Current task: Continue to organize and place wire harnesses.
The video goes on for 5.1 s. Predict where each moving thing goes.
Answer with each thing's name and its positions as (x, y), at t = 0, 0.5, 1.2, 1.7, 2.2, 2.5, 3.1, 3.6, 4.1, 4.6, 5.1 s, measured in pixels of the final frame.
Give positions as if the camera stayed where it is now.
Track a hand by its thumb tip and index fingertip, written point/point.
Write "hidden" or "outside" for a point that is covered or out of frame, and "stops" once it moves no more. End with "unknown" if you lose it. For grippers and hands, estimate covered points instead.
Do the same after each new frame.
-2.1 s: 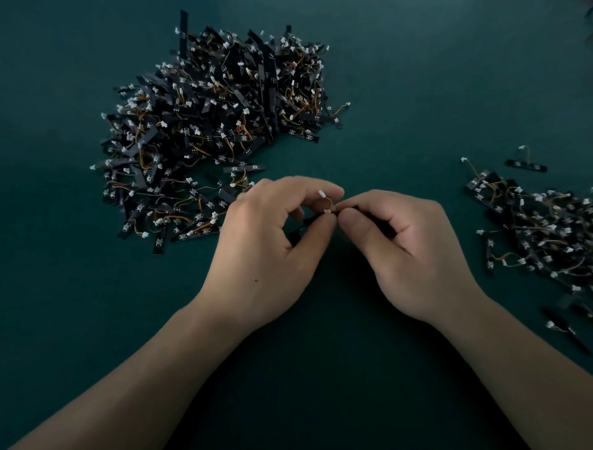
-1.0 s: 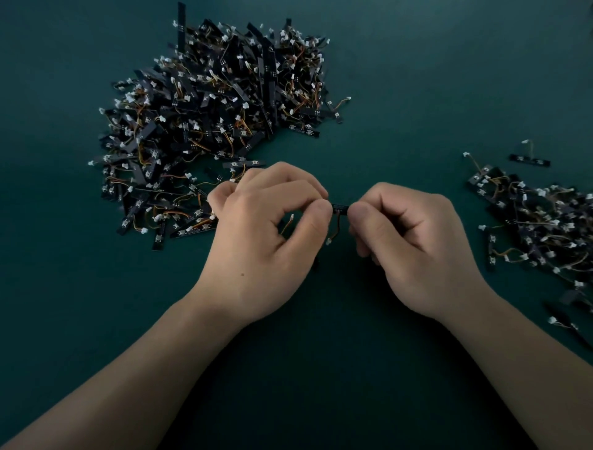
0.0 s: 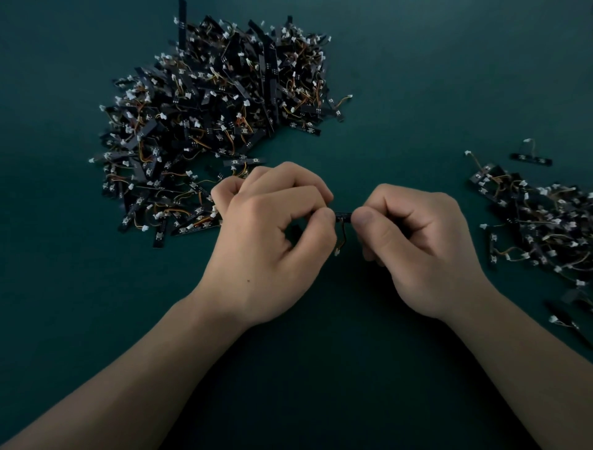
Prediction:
black strip wire harness with white plug: (343, 218) (342, 224) (359, 213) hidden hidden hidden hidden hidden hidden hidden hidden
black strip wire harness with white plug: hidden hidden hidden (330, 221) (351, 190) (351, 218) (351, 212) (351, 224) (353, 224) (344, 224) (349, 229)
left hand: (320, 201)/(320, 242) (319, 202)/(321, 241) (320, 205)/(338, 190) (316, 219)/(320, 224) (324, 190)/(326, 179) (319, 190)/(325, 199) (333, 202)/(326, 225) (326, 212)/(311, 240) (329, 206)/(316, 237) (323, 206)/(311, 234) (323, 197)/(324, 226)
right hand: (358, 207)/(370, 246) (356, 216)/(372, 255) (365, 218)/(394, 262) (376, 188)/(359, 190) (356, 204)/(356, 234) (367, 225)/(377, 255) (370, 212)/(373, 240) (362, 219)/(371, 245) (363, 222)/(370, 250) (353, 224)/(366, 254) (359, 231)/(401, 261)

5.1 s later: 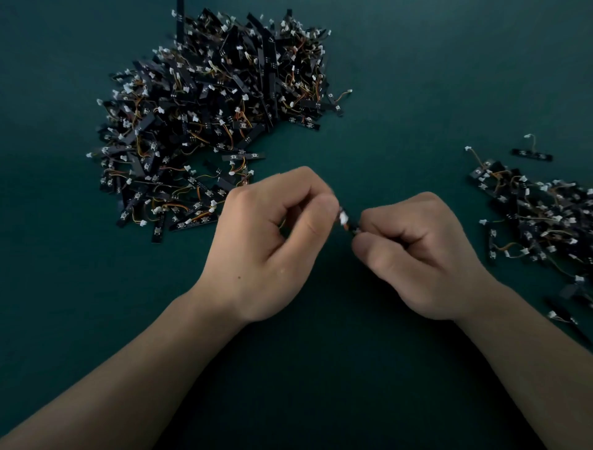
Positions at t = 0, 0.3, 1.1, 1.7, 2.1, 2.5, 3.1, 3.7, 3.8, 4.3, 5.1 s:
black strip wire harness with white plug: hidden hidden (330, 193) (346, 197) (353, 202) (356, 210) (351, 197) (349, 199) (351, 191) (346, 206) (344, 211)
left hand: (321, 191)/(323, 220) (302, 169)/(322, 177) (313, 179)/(328, 183) (332, 196)/(337, 187) (337, 201)/(338, 198) (346, 211)/(346, 208) (328, 197)/(322, 221) (330, 199)/(330, 224) (331, 194)/(336, 216) (323, 199)/(328, 228) (321, 202)/(325, 228)
right hand: (358, 226)/(400, 256) (346, 211)/(340, 211) (348, 204)/(345, 206) (368, 187)/(357, 207) (362, 186)/(370, 220) (366, 191)/(349, 215) (363, 189)/(341, 155) (361, 189)/(335, 159) (363, 190)/(340, 182) (356, 201)/(358, 232) (353, 206)/(356, 234)

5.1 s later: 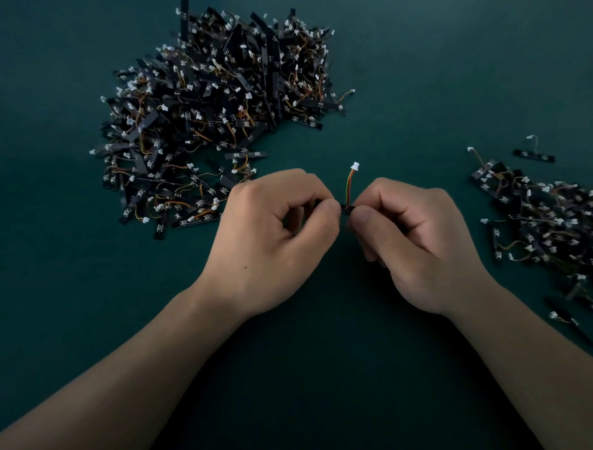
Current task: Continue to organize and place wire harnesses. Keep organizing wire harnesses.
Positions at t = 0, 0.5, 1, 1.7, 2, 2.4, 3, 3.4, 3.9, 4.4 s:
black strip wire harness with white plug: (347, 210) (347, 211) (344, 215) (541, 120) hidden hidden hidden hidden hidden hidden
black strip wire harness with white plug: hidden hidden hidden hidden (322, 219) (344, 196) stops
left hand: (324, 201)/(327, 226) (322, 200)/(325, 227) (321, 202)/(322, 230) (297, 236)/(341, 218) (304, 209)/(334, 207) (318, 201)/(336, 192) (328, 187)/(330, 222) (329, 192)/(328, 210) (328, 195)/(327, 209) (330, 201)/(327, 210)
right hand: (356, 205)/(358, 232) (356, 209)/(358, 235) (349, 216)/(355, 245) (395, 181)/(377, 141) (351, 203)/(341, 174) (352, 195)/(333, 200) (369, 187)/(353, 213) (367, 191)/(354, 221) (366, 192)/(355, 225) (360, 200)/(358, 232)

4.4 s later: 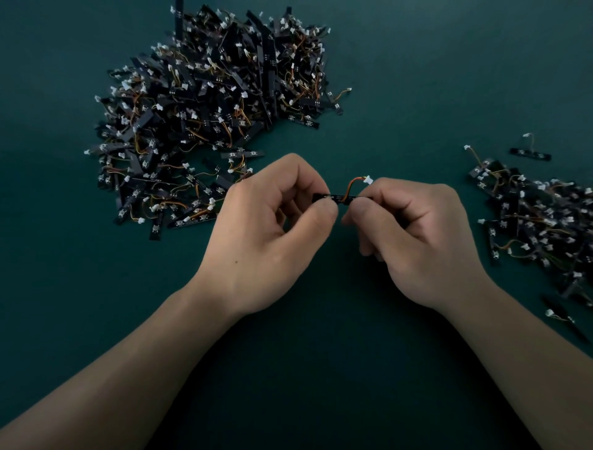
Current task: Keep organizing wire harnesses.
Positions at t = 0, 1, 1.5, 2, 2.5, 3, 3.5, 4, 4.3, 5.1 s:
black strip wire harness with white plug: (344, 199) (343, 206) (343, 209) (341, 224) (517, 271) stops
black strip wire harness with white plug: hidden hidden hidden hidden hidden (309, 212) (347, 193) (349, 197) (349, 196) (343, 203)
left hand: (326, 201)/(323, 209) (329, 205)/(324, 216) (327, 204)/(323, 215) (321, 201)/(331, 198) (267, 209)/(304, 185) (310, 182)/(302, 167) (296, 159)/(308, 165) (325, 198)/(323, 224) (331, 190)/(319, 222) (326, 202)/(311, 226)
right hand: (356, 199)/(355, 231) (357, 203)/(363, 239) (357, 206)/(361, 240) (345, 227)/(382, 261) (372, 191)/(348, 189) (334, 212)/(333, 167) (362, 191)/(358, 209) (365, 186)/(368, 224) (364, 185)/(370, 228) (355, 195)/(366, 230)

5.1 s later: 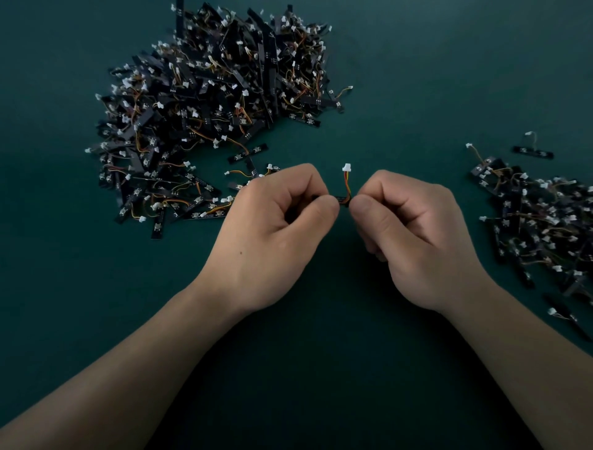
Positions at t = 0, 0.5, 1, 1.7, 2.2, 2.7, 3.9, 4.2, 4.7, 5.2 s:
black strip wire harness with white plug: (345, 201) (346, 207) (348, 212) (346, 217) hidden hidden hidden hidden hidden hidden
black strip wire harness with white plug: hidden hidden hidden hidden (289, 191) (329, 186) (345, 189) (342, 195) (347, 194) (344, 202)
left hand: (327, 201)/(312, 224) (326, 202)/(313, 229) (327, 205)/(315, 231) (320, 199)/(319, 224) (273, 196)/(277, 176) (304, 187)/(313, 186) (352, 206)/(324, 206) (317, 172)/(319, 207) (323, 188)/(333, 219) (321, 193)/(324, 227)
right hand: (356, 193)/(367, 229) (359, 201)/(368, 232) (361, 206)/(380, 239) (352, 220)/(391, 251) (419, 165)/(377, 190) (343, 198)/(348, 160) (350, 196)/(333, 175) (345, 203)/(332, 181) (365, 192)/(356, 225) (360, 193)/(361, 232)

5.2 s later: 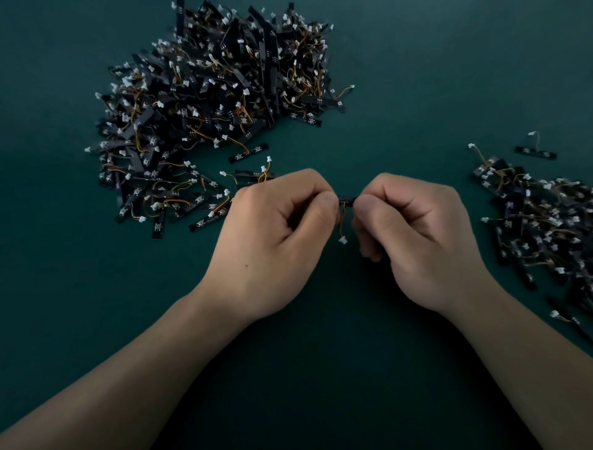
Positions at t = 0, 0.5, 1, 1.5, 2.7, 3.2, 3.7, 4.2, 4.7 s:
black strip wire harness with white plug: (346, 202) (348, 204) (346, 205) (343, 203) (343, 222) (499, 229) stops
black strip wire harness with white plug: hidden hidden hidden hidden hidden (267, 201) (341, 200) (353, 207) (342, 207)
left hand: (322, 194)/(325, 228) (324, 196)/(327, 230) (324, 196)/(324, 231) (320, 196)/(321, 231) (322, 197)/(334, 215) (276, 196)/(284, 194) (332, 191)/(333, 183) (325, 195)/(327, 237) (316, 203)/(309, 236)
right hand: (362, 194)/(362, 233) (363, 197)/(367, 236) (364, 200)/(367, 236) (357, 198)/(363, 232) (357, 225)/(385, 269) (351, 207)/(335, 185) (361, 190)/(338, 228) (375, 183)/(364, 216) (362, 201)/(359, 235)

